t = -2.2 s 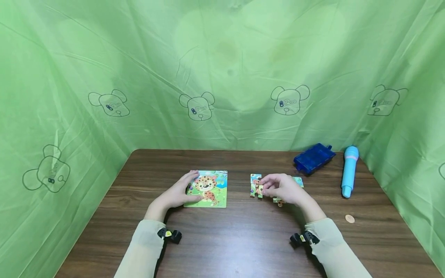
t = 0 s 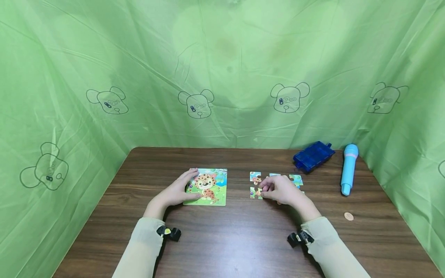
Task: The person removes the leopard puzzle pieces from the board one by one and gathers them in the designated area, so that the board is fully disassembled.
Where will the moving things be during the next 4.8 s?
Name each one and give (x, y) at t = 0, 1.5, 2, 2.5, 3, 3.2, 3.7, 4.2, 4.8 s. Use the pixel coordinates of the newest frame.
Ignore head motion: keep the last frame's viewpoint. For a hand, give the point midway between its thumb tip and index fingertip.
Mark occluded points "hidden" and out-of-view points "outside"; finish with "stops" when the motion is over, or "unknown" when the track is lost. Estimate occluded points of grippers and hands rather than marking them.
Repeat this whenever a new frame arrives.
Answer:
right hand: (260, 194) (225, 190) (215, 191) (215, 195) stops

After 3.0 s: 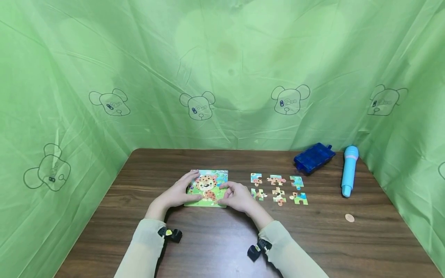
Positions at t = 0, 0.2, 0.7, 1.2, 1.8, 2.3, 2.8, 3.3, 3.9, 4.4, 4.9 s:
green corner puzzle piece with leopard tail: (220, 201) (220, 200) (220, 200) (220, 200) (220, 200) (220, 200) (221, 199) (220, 197) (219, 195) (219, 194) (257, 187)
right hand: (217, 197) (217, 197) (216, 198) (217, 198) (217, 198) (217, 197) (217, 197) (217, 195) (217, 194) (218, 193) (256, 183)

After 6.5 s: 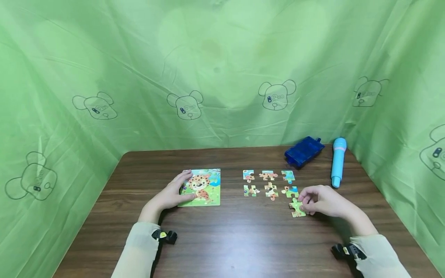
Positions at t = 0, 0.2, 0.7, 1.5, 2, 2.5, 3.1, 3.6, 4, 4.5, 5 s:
right hand: (301, 207) (301, 208) (302, 209) (301, 209) (292, 195) (235, 187) (201, 193) (200, 197) stops

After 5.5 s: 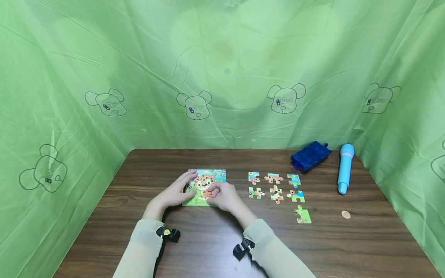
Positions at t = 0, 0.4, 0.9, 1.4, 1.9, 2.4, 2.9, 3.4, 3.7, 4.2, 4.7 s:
puzzle edge piece with leopard body: (204, 198) (204, 197) (203, 196) (203, 195) (203, 194) (202, 191) (233, 182) (266, 184) (274, 195) (277, 205) (278, 210)
right hand: (206, 199) (207, 199) (207, 196) (208, 196) (208, 196) (208, 191) (236, 179) (269, 183) (277, 193) (282, 204) (283, 208)

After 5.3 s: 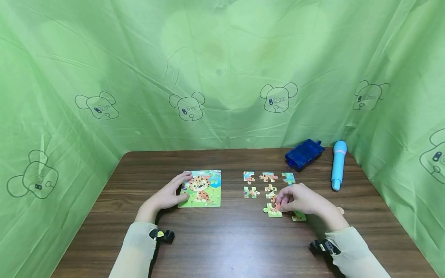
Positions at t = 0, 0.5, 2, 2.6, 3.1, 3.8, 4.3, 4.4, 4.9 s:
right hand: (280, 208) (279, 210) (265, 200) (220, 202) (191, 198) stops

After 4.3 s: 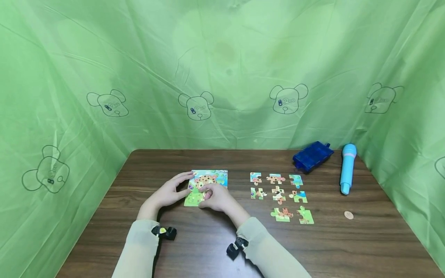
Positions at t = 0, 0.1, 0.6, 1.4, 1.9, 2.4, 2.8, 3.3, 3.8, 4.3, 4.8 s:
green grass corner puzzle piece: (193, 199) (193, 199) (193, 199) (194, 196) (199, 191) (205, 196) (223, 205) (251, 202) (259, 210) stops
right hand: (197, 201) (198, 201) (198, 199) (199, 195) (202, 190) (208, 197) (226, 203) (256, 201) (261, 208) stops

